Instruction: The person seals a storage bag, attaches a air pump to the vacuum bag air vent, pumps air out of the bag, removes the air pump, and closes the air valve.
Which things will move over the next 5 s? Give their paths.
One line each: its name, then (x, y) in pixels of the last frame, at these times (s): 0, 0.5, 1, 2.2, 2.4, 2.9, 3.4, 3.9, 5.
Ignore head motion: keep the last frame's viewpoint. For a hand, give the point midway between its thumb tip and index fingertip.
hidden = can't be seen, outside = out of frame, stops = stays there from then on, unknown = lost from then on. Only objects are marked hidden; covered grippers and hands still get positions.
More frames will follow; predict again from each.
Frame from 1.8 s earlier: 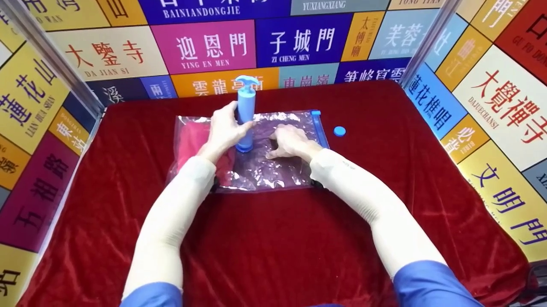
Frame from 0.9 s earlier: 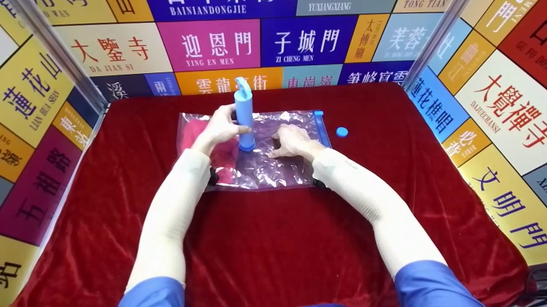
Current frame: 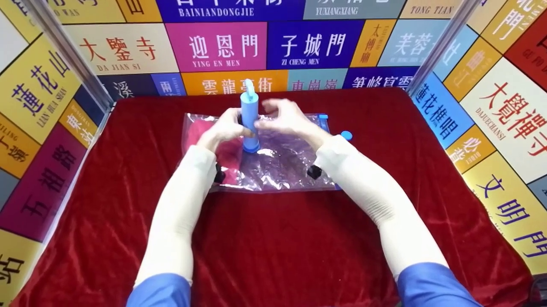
right hand: (264, 111) (251, 98) (252, 99) (255, 100) (254, 101) stops

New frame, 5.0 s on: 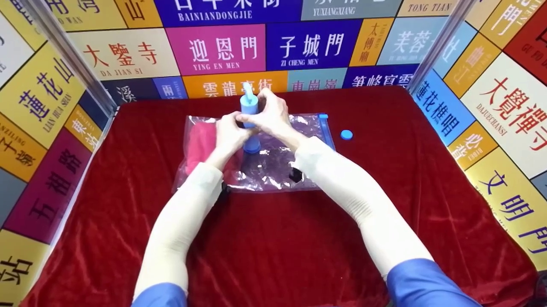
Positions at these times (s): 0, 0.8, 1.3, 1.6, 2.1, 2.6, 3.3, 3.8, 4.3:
left hand: (260, 121) (262, 123) (261, 123) (261, 123) (262, 123) (261, 124) (260, 124) (252, 134) (247, 144)

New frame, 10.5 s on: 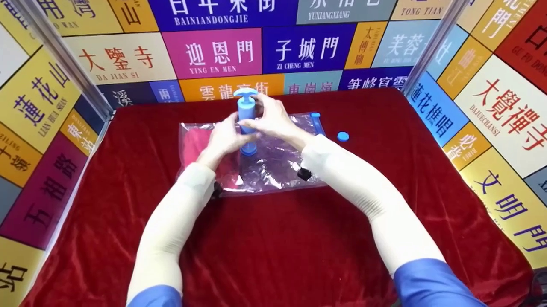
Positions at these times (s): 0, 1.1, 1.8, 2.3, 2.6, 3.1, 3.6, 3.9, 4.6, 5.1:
left hand: (256, 120) (254, 107) stops
right hand: (249, 107) (242, 94) (241, 75) (237, 47) (235, 33) (234, 29) (235, 33) (239, 53) (244, 88) (245, 92)

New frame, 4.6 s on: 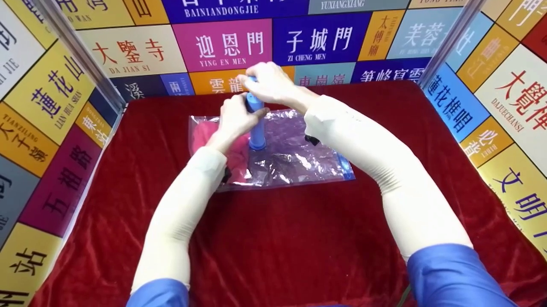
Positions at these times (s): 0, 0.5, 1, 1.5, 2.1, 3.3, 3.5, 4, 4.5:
right hand: (253, 80) (254, 85) (253, 62) (244, 22) (243, 14) (252, 77) (252, 83) (251, 79) (251, 21)

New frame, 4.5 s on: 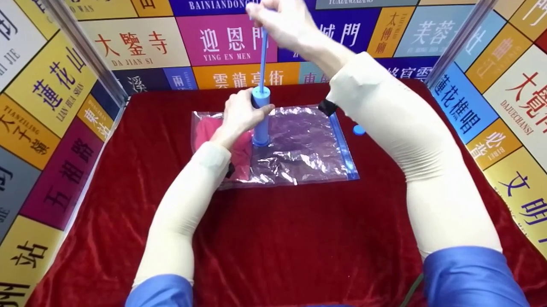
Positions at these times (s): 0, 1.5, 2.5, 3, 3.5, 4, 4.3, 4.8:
right hand: (258, 15) (254, 60) (255, 74) (261, 27) (252, 10) (247, 21) (248, 34) (254, 63)

